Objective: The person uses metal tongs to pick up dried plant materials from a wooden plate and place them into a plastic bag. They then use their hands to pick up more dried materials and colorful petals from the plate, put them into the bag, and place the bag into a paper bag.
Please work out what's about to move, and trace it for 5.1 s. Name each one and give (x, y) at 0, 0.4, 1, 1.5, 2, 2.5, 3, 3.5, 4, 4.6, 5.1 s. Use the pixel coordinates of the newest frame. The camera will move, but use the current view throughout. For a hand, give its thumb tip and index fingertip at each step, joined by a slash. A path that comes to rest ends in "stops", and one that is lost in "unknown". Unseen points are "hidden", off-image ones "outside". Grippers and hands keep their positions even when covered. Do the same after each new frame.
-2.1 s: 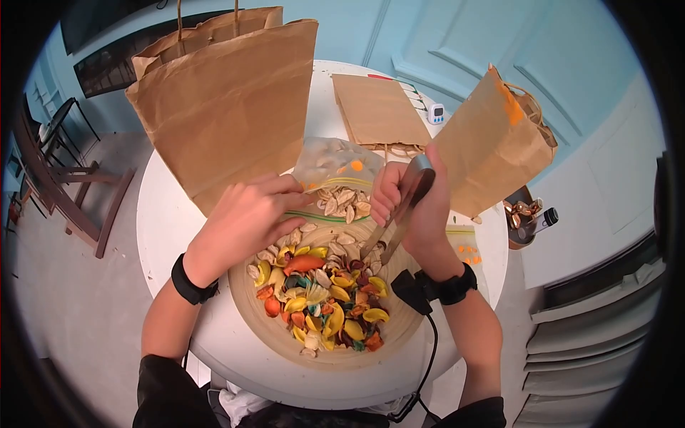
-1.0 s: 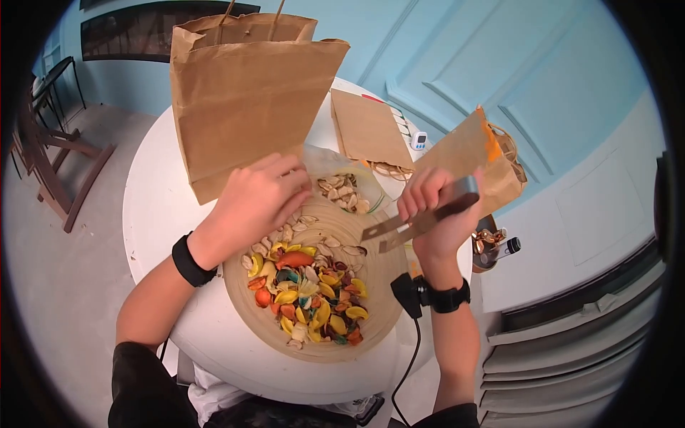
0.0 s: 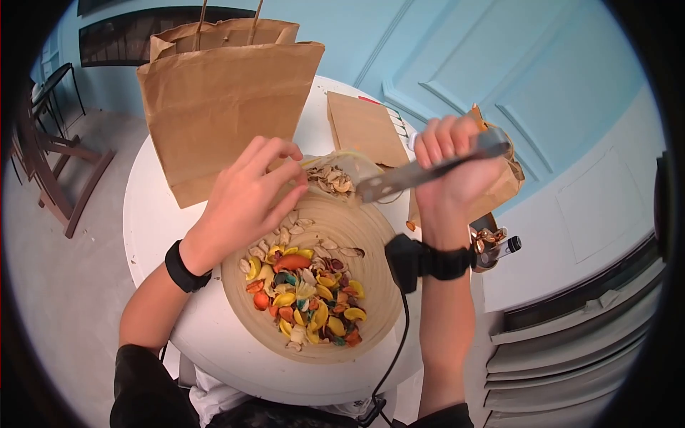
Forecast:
metal tongs: (430, 169) (435, 214) (384, 223) (381, 224) (368, 223) (360, 200) (321, 186) (324, 196) (326, 192) (348, 196) (357, 202)
clear plastic zip bag: (335, 175) (338, 178) (335, 182) (331, 181) (329, 182) (324, 174) (299, 167) (298, 166) (297, 166) (311, 169) (316, 173)
right hand: (497, 129)/(458, 152) (499, 166)/(451, 205) (418, 165)/(385, 219) (422, 168)/(386, 213) (408, 168)/(372, 214) (413, 149)/(367, 191) (368, 142)/(313, 178) (368, 151)/(322, 190) (364, 144)/(324, 190) (388, 152)/(346, 192) (398, 153)/(358, 197)

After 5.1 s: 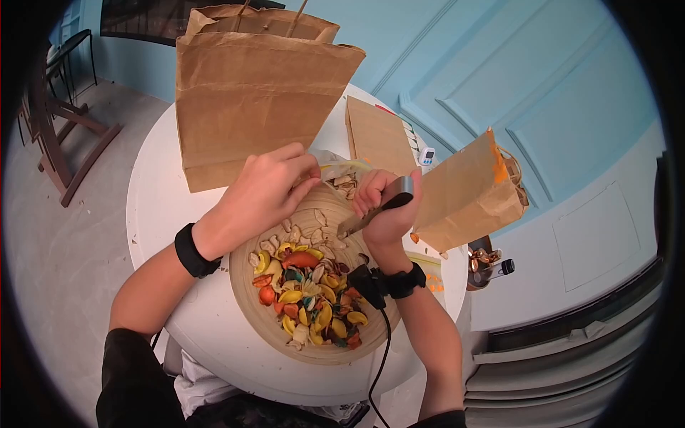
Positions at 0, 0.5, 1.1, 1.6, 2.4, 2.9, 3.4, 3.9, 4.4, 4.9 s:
metal tongs: (377, 209) (426, 176) (379, 224) (378, 224) (390, 221) (396, 224) (394, 232) (435, 210) (394, 228) (360, 217)
right hand: (422, 167)/(377, 204) (497, 144)/(444, 168) (428, 180)/(382, 217) (422, 180)/(380, 220) (437, 177)/(398, 210) (440, 179)/(405, 214) (437, 185)/(400, 225) (501, 167)/(459, 199) (445, 179)/(405, 215) (411, 170)/(364, 203)

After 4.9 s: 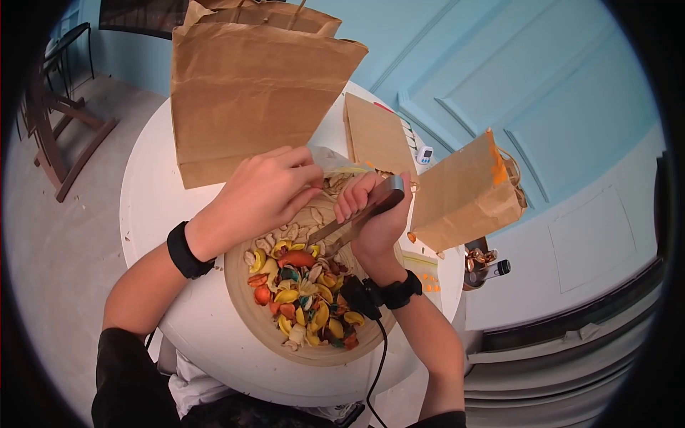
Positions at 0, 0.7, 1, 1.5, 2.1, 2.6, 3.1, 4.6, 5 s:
metal tongs: (359, 216) (384, 211) (425, 178) (420, 227) (405, 252) (418, 256) (414, 270) (413, 280) (417, 283)
clear plastic zip bag: (337, 175) (341, 180) (346, 181) (351, 181) (353, 183) (355, 186) stops
yellow dried petal: (358, 294) (358, 294) (358, 294) (358, 294) (358, 294) (358, 294) (358, 294) (383, 292) (386, 304)
right hand: (411, 169)/(363, 202) (442, 164)/(397, 200) (489, 143)/(446, 167) (487, 185)/(438, 213) (455, 205)/(412, 243) (463, 210)/(420, 255) (461, 228)/(416, 272) (461, 245)/(402, 281) (457, 239)/(408, 284)

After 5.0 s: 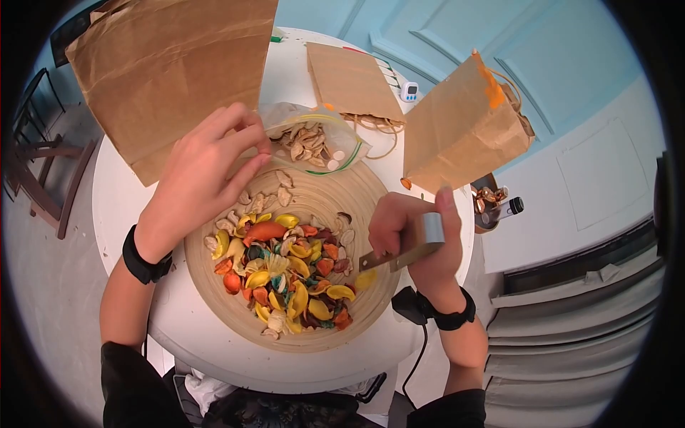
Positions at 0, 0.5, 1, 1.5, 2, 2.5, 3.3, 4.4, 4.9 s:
metal tongs: (404, 247) (391, 259) (388, 230) (379, 228) (381, 222) (397, 220) (426, 165) (383, 174) (370, 187)
yellow dried petal: (365, 279) (360, 279) (349, 274) stops
left hand: (256, 159)/(253, 151) (260, 160)/(255, 150) (256, 165)/(254, 157) (261, 168)/(256, 159) (260, 169)/(255, 161) (260, 168)/(254, 161) (260, 170)/(254, 164) stops
right hand: (449, 181)/(393, 249) (445, 190)/(382, 260) (444, 176)/(377, 228) (439, 164)/(378, 221) (435, 161)/(383, 216) (452, 166)/(403, 214) (500, 122)/(437, 148) (444, 99)/(391, 153) (418, 119)/(370, 178)

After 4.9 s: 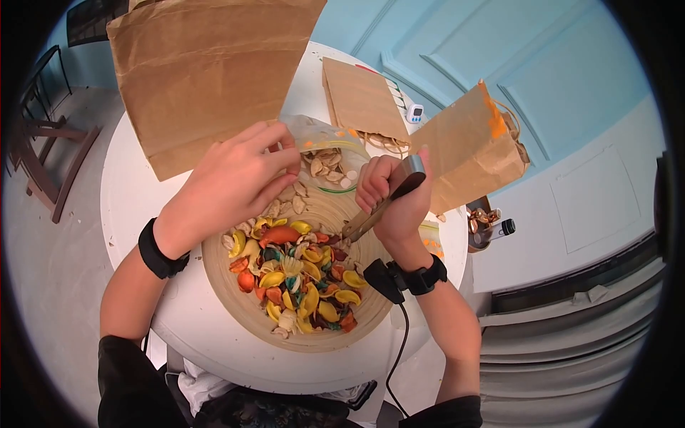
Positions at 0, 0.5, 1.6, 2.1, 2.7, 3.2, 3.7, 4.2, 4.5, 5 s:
metal tongs: (385, 200) (402, 199) (382, 202) (378, 201) (415, 149) (389, 195) (386, 198) (393, 194) (382, 196) (422, 157)
dark-edged dried plant slice: (351, 228) (351, 228) (351, 228) (351, 228) (351, 228) (351, 228) (351, 229) (363, 228) (359, 229) (350, 187)
right hand: (431, 143)/(385, 192) (449, 147)/(410, 190) (425, 148)/(384, 194) (421, 149)/(381, 195) (491, 111)/(437, 138) (434, 138)/(392, 189) (432, 141)/(390, 195) (438, 141)/(397, 188) (421, 143)/(378, 195) (492, 105)/(431, 150)

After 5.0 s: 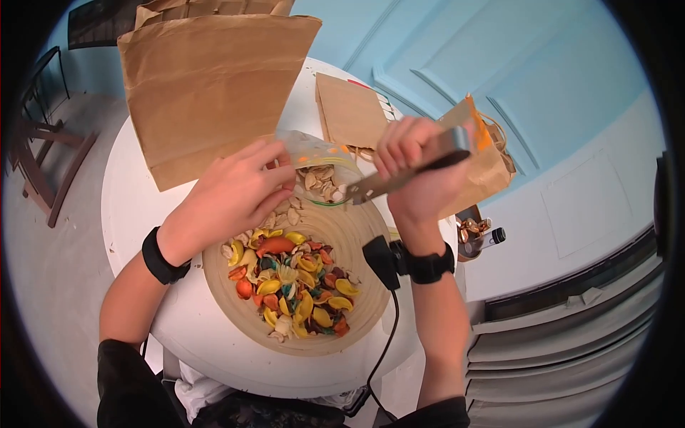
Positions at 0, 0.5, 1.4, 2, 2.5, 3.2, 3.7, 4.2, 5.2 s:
metal tongs: (407, 171) (398, 245) (384, 250) (388, 240) (387, 228) (373, 232) (371, 232) (415, 174) (358, 193)
clear plastic zip bag: (322, 171) (324, 173) (324, 173) (322, 172) (320, 172) (320, 173) (321, 173) (321, 173) (317, 153)
left hand: (284, 194)/(281, 188) (285, 196)/(281, 189) (285, 196)/(281, 190) (285, 198)/(281, 189) (284, 197)/(279, 189) (285, 199)/(281, 191) (285, 200)/(281, 192) (283, 198)/(280, 192) (283, 169)/(281, 166)
right hand: (472, 122)/(415, 165) (446, 191)/(407, 239) (427, 195)/(386, 249) (429, 186)/(389, 238) (431, 165)/(394, 217) (414, 174)/(377, 225) (410, 173)/(376, 226) (486, 132)/(432, 161) (330, 178)/(342, 193)

